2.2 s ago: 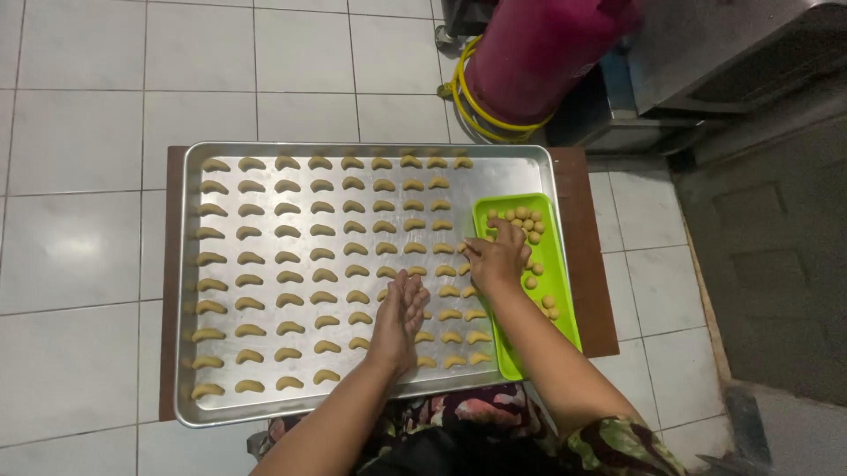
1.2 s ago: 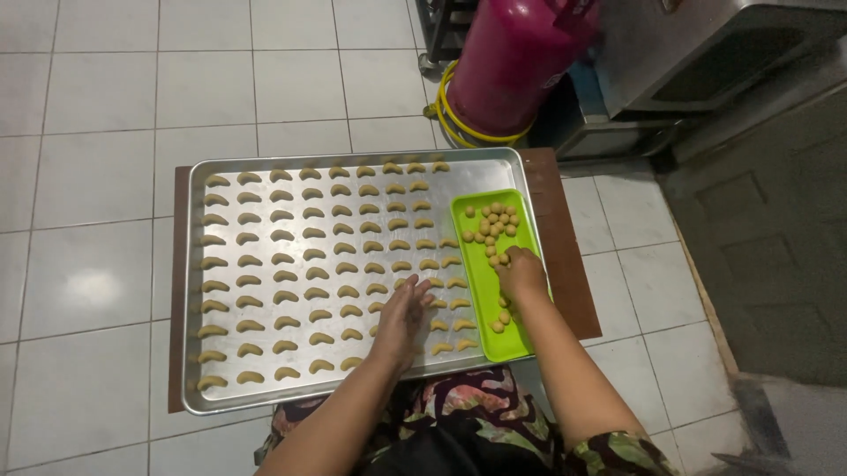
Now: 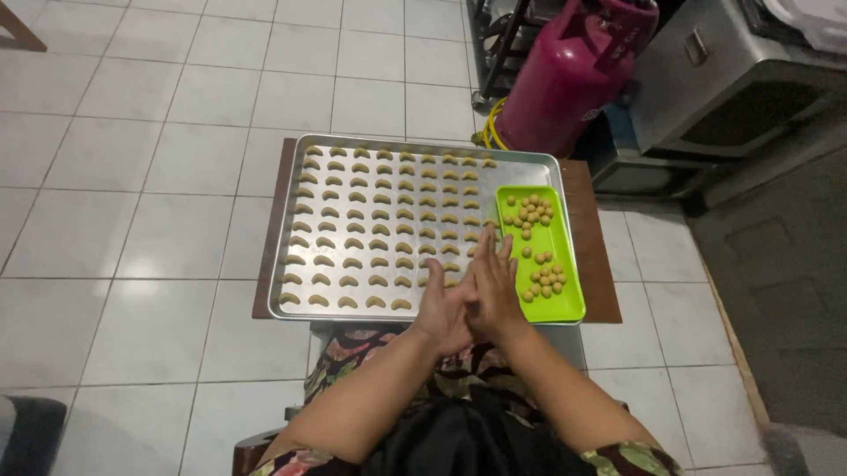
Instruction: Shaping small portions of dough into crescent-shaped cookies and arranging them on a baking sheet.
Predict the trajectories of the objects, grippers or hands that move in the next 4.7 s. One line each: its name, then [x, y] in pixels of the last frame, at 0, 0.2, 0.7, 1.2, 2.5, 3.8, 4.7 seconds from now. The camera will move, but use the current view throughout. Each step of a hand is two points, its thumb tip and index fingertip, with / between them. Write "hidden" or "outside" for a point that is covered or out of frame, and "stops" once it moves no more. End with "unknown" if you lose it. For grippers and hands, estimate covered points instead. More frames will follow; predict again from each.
left hand: [417, 255]/[496, 249] [421, 361]/[427, 277] [412, 263]/[487, 255] [430, 335]/[469, 247] [418, 361]/[466, 268] [414, 269]/[486, 246] [418, 254]/[480, 246]
right hand: [460, 302]/[485, 233] [451, 320]/[476, 247] [447, 314]/[483, 246] [437, 343]/[473, 259] [445, 329]/[483, 254] [443, 337]/[469, 257] [454, 310]/[485, 243]

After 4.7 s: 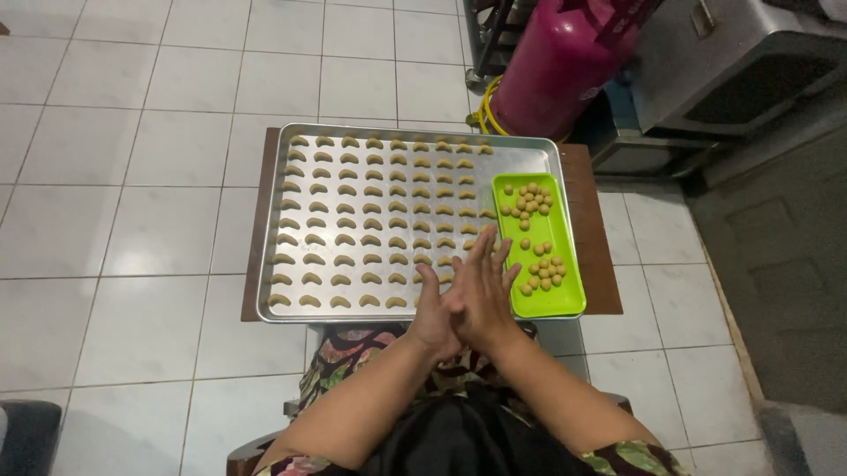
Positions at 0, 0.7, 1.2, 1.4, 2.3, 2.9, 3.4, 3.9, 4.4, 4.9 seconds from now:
lime green plastic tray: [537, 243] [537, 243] [537, 243] [537, 243] [537, 243] [537, 243] [537, 243] [534, 240] [537, 238] [589, 223]
small piece of cookie dough: hidden [458, 305] [455, 302] [463, 305] [484, 199] [482, 195] stops
left hand: [411, 252]/[477, 239] [423, 253]/[487, 253] [426, 260]/[461, 248] [450, 252]/[454, 239] [440, 227]/[443, 230] [434, 224]/[440, 226] [450, 240]/[452, 241] [500, 272]/[495, 270] [522, 272]/[503, 266] [545, 281]/[543, 260]
right hand: [451, 310]/[483, 235] [454, 292]/[490, 224] [451, 310]/[455, 293] [461, 312]/[462, 297] [487, 208]/[489, 200] [487, 205]/[488, 203] [508, 211]/[508, 200] [563, 258]/[573, 243] [562, 262]/[567, 259] [622, 251]/[626, 251]

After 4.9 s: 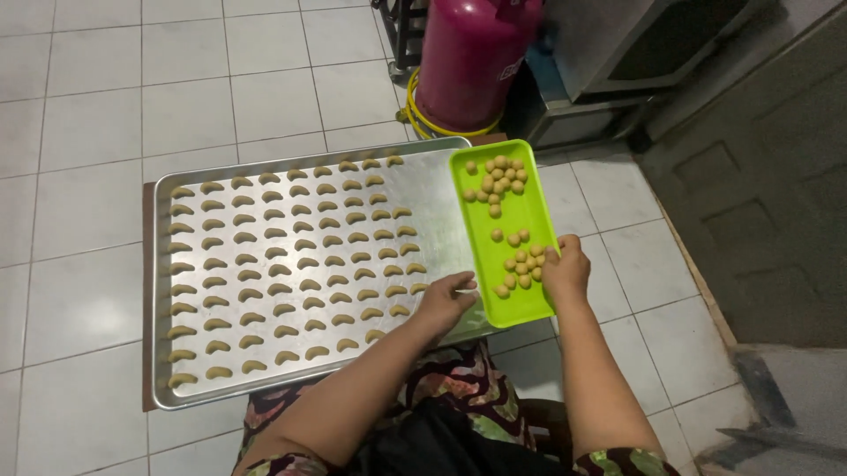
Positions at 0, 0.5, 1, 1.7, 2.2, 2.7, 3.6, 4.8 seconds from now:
lime green plastic tray: [506, 231] [545, 236] [528, 230] [533, 227] [529, 234] [536, 245] stops
small piece of cookie dough: [502, 291] [502, 291] [502, 291] [502, 291] [502, 291] [523, 281] hidden hidden
left hand: [475, 299]/[471, 274] [494, 345]/[491, 318] [486, 336]/[486, 337] [481, 339]/[479, 337] [484, 339]/[482, 334] [486, 327]/[482, 324] [421, 291]/[489, 288] [411, 303]/[476, 278]
right hand: [553, 249]/[558, 247] [587, 254]/[590, 254] [565, 251]/[569, 246] [556, 250]/[556, 242] [550, 248]/[559, 243] [514, 290]/[512, 274] [449, 330]/[438, 272] [456, 409]/[461, 298]

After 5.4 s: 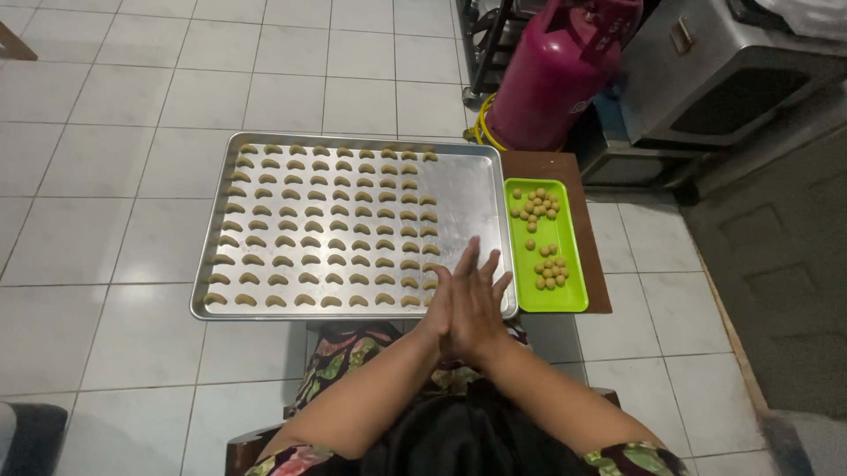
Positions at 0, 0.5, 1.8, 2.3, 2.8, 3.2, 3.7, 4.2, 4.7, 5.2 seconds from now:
small piece of cookie dough: hidden [454, 324] hidden hidden hidden [454, 286] [447, 261] [434, 244] [429, 183] [425, 184]
left hand: [427, 265]/[476, 245] [413, 251]/[491, 247] [419, 253]/[480, 246] [416, 255]/[477, 241] [415, 254]/[475, 247] [405, 239]/[474, 241] [416, 232]/[439, 238] [422, 219]/[416, 220] [388, 216]/[391, 220] [401, 223]/[399, 225]
right hand: [445, 329]/[481, 252] [440, 354]/[467, 264] [454, 311]/[486, 236] [447, 333]/[467, 250] [453, 279]/[489, 224] [443, 280]/[482, 223] [445, 276]/[443, 262] [435, 255]/[433, 249] [433, 191]/[436, 186] [428, 194]/[431, 186]

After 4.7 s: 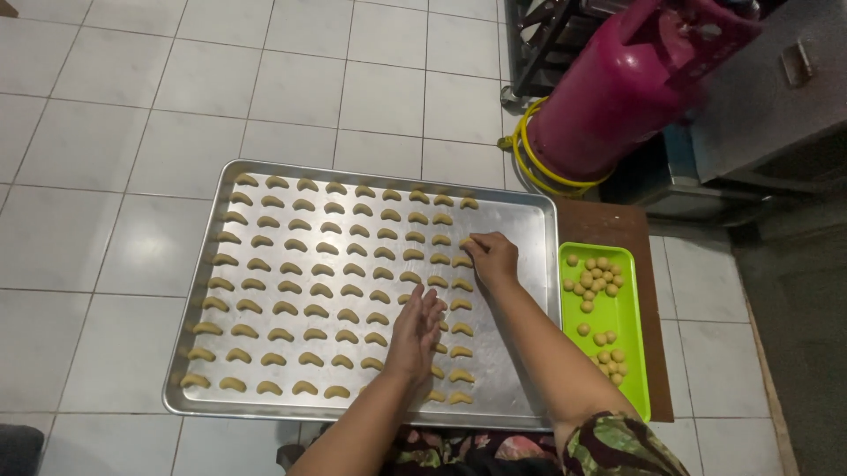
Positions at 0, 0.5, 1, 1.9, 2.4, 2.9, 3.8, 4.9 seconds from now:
left hand: [416, 296]/[417, 286] [430, 301]/[425, 290] [449, 309]/[445, 299] [443, 345]/[523, 355] [422, 373]/[516, 362] [445, 362]/[540, 363] [417, 372]/[518, 358] [418, 387]/[506, 351]
right hand: [467, 243]/[471, 235] [460, 243]/[465, 233] [569, 294]/[562, 274] [471, 388]/[474, 340] [441, 468]/[480, 366] [455, 471]/[506, 348] outside/[493, 369] outside/[497, 359]

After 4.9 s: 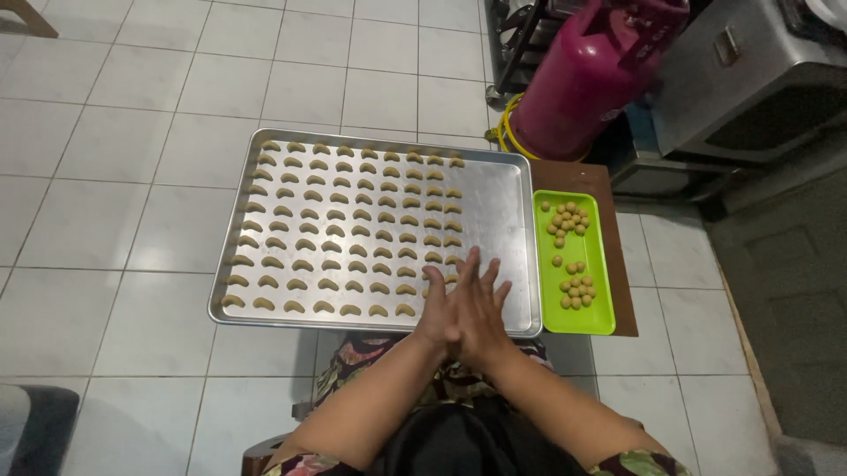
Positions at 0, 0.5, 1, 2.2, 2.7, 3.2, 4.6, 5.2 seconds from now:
small piece of cookie dough: hidden hidden [455, 306] [460, 247] [457, 181] stops
left hand: [416, 268]/[486, 250] [422, 261]/[487, 253] [420, 242]/[496, 245] [451, 213]/[445, 212] [430, 217]/[438, 221] [438, 226]/[440, 230] stops
right hand: [449, 325]/[477, 246] [458, 301]/[496, 236] [440, 327]/[469, 248] [457, 258]/[456, 252] [458, 181]/[460, 179] [455, 185]/[458, 178] [455, 218]/[457, 211] [454, 231]/[459, 224]

